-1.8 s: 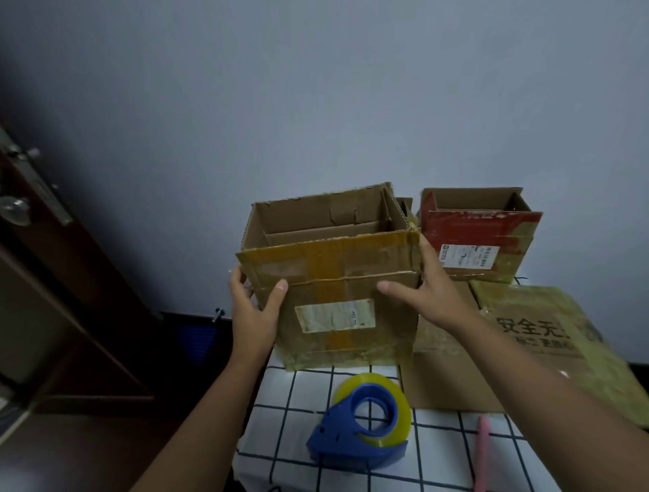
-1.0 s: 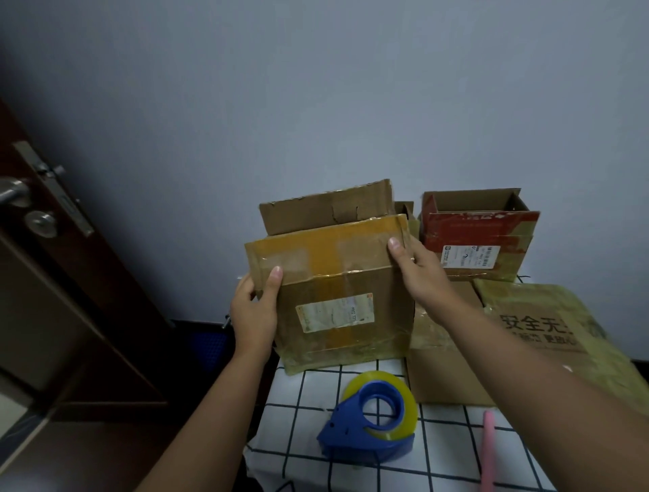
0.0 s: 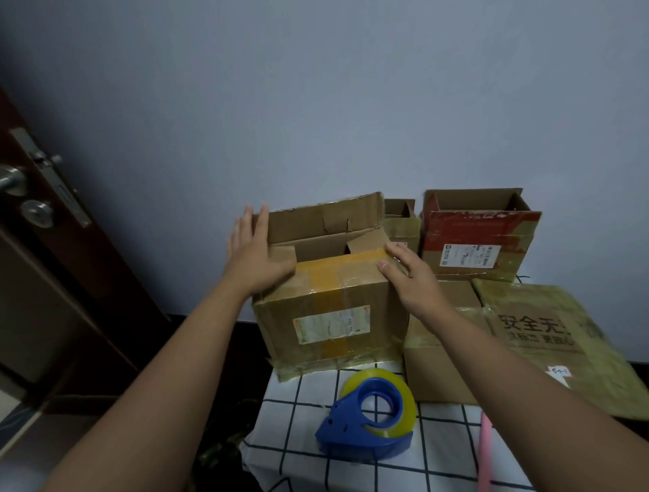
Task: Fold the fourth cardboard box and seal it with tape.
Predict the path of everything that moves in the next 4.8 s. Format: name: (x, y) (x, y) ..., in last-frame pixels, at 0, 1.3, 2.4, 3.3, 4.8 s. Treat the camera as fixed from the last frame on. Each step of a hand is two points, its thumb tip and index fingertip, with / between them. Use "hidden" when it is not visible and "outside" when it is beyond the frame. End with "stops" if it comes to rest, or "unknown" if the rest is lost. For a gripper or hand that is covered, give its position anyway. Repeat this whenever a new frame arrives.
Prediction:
brown cardboard box with orange tape and white label: (333, 294) (327, 303) (316, 306) (341, 357) (348, 349)
blue tape dispenser with yellow tape roll: (368, 418) (368, 418) (405, 304) (351, 294) (342, 247)
left hand: (294, 263)/(263, 204) (320, 302)/(292, 257) (306, 315)/(275, 251) (283, 297)/(290, 252) (265, 261)/(275, 268)
right hand: (380, 260)/(385, 241) (330, 292)/(345, 241) (425, 365)/(400, 271) (357, 335)/(337, 267) (325, 256)/(291, 202)

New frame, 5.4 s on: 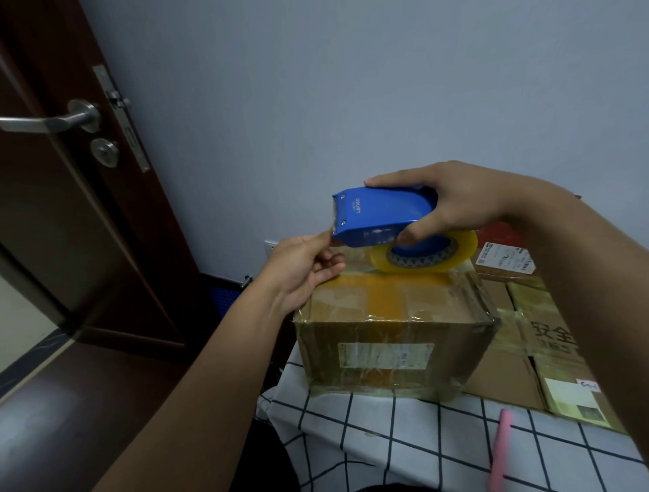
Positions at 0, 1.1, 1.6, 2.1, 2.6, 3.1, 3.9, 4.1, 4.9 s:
brown cardboard box with orange tape and white label: (390, 323) (390, 323) (390, 323) (390, 327) (390, 328) (369, 340) (367, 333) stops
blue tape dispenser with yellow tape roll: (406, 227) (397, 239) (381, 242) (376, 243) (376, 243) (367, 243) (364, 246) (385, 252) (421, 259)
left hand: (333, 235)/(340, 242) (290, 242)/(282, 255) (292, 270)/(288, 278) (302, 278)/(304, 297) (348, 317)/(311, 268) (321, 306)/(290, 258) (323, 291)/(305, 245) (323, 292)/(305, 247) (334, 293)/(330, 255)
right hand: (396, 239)/(363, 179) (387, 239)/(352, 194) (359, 237)/(329, 204) (353, 243)/(324, 207) (351, 241)/(325, 205) (337, 239)/(319, 198) (333, 239)/(318, 211) (349, 244)/(334, 218) (383, 250)/(364, 224)

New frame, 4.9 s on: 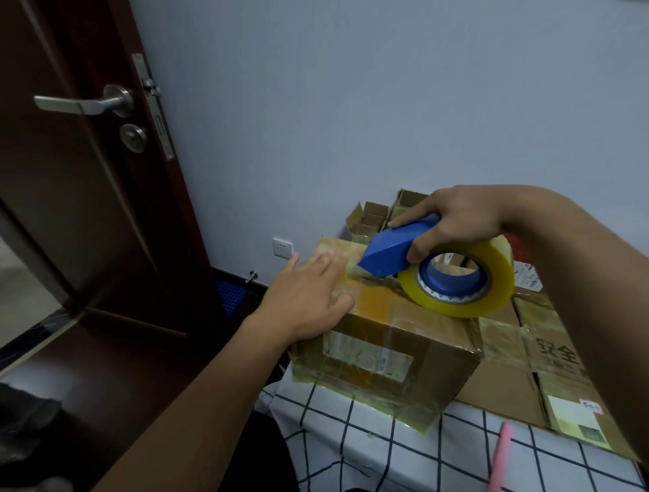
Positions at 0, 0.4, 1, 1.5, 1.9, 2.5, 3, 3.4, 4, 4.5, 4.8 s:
blue tape dispenser with yellow tape roll: (439, 264) (436, 265) (481, 269) (475, 269) (495, 276) (499, 278) (496, 277) (540, 305) (537, 312) (533, 316) (539, 319)
left hand: (349, 291)/(346, 254) (392, 304)/(365, 259) (394, 309)/(371, 255) (425, 324)/(393, 263) (427, 328)/(395, 264) (430, 327)/(398, 263) (457, 349)/(419, 277) (454, 351)/(431, 273) (505, 357)/(455, 279) (504, 352)/(475, 288) (497, 349)/(472, 287)
right hand: (403, 252)/(384, 226) (397, 252)/(382, 229) (444, 258)/(421, 231) (431, 259)/(412, 237) (457, 263)/(433, 238) (461, 262)/(437, 238) (458, 261)/(435, 237) (518, 291)/(484, 253) (517, 301)/(486, 254) (504, 312)/(484, 258) (506, 308)/(484, 255)

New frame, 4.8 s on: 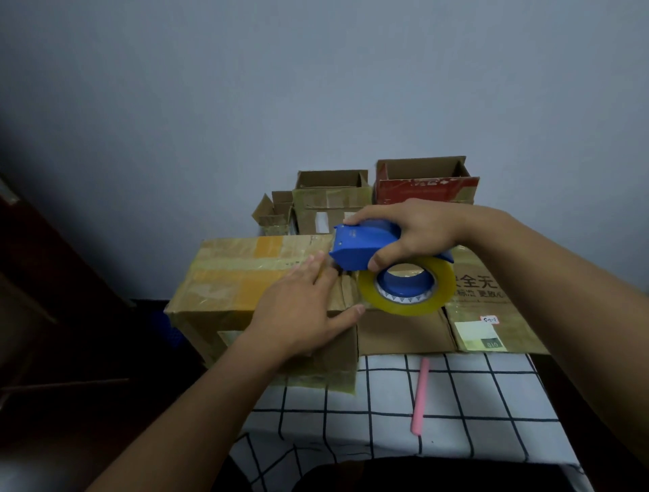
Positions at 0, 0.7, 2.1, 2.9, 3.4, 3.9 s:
blue tape dispenser with yellow tape roll: (396, 264) (442, 290) (445, 318) (401, 305) (405, 226) (323, 212)
left hand: (364, 302)/(343, 251) (367, 305)/(363, 259) (352, 337)/(367, 278) (355, 329)/(356, 244) (362, 319)/(323, 245) (282, 273)/(244, 240)
right hand: (366, 262)/(342, 219) (409, 289)/(380, 247) (412, 326)/(388, 294) (380, 290)/(395, 248) (392, 205)/(416, 154) (300, 193)/(307, 139)

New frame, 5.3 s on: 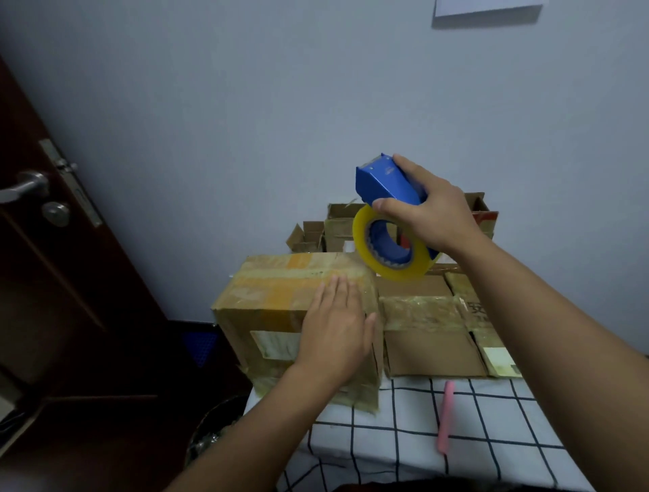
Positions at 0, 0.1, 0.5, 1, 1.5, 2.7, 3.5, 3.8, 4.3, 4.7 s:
brown cardboard box with orange tape and white label: (301, 325) (302, 323) (303, 262) (332, 307) (322, 307) stops
blue tape dispenser with yellow tape roll: (394, 218) (397, 212) (413, 191) (378, 238) (362, 256) (406, 274) (421, 305) (421, 307) (417, 318) (420, 321)
left hand: (376, 307)/(353, 271) (369, 302)/(352, 264) (311, 280)/(315, 243) (295, 316)/(314, 288) (319, 306)/(320, 289) (258, 268)/(256, 285) (270, 294)/(267, 309) (272, 297)/(270, 311) (269, 299)/(257, 303) (290, 304)/(269, 287)
right hand: (379, 198)/(396, 152) (382, 193)/(402, 144) (403, 165)/(430, 108) (361, 223)/(365, 165) (342, 245)/(331, 194) (379, 267)/(345, 229) (393, 303)/(362, 261) (394, 308)/(362, 266) (395, 320)/(365, 275) (398, 321)/(369, 275)

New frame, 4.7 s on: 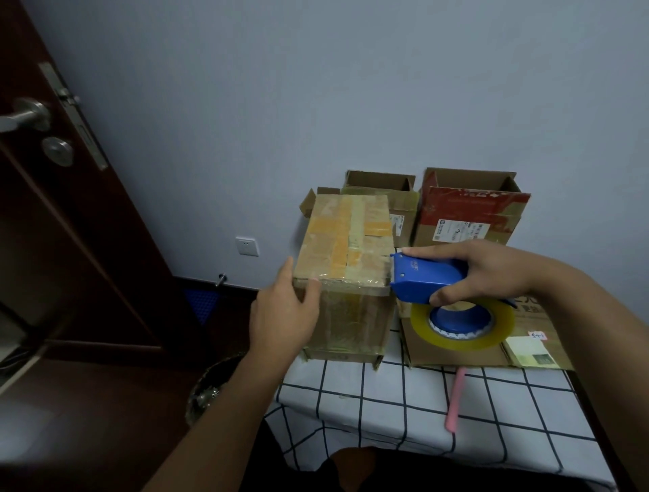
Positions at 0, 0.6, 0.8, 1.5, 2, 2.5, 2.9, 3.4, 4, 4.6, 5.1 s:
blue tape dispenser with yellow tape roll: (452, 300) (451, 304) (449, 305) (487, 315) (481, 340) (448, 214) (396, 206) (389, 209) (391, 208) (387, 211) (382, 211)
left hand: (313, 271)/(289, 251) (389, 301)/(386, 253) (397, 315)/(381, 270) (402, 297)/(394, 260) (387, 297)/(415, 258) (383, 299)/(407, 270) (362, 326)/(391, 287) (361, 295)/(369, 281) (302, 299)/(278, 268) (292, 291)/(295, 284) (301, 285)/(299, 288)
right hand: (427, 298)/(400, 248) (426, 299)/(401, 247) (425, 300)/(403, 248) (454, 313)/(419, 269) (446, 342)/(412, 309) (432, 200)/(443, 141) (383, 190)/(395, 137) (376, 192)/(386, 140) (374, 192)/(383, 141) (370, 195)/(381, 143) (367, 195)/(374, 144)

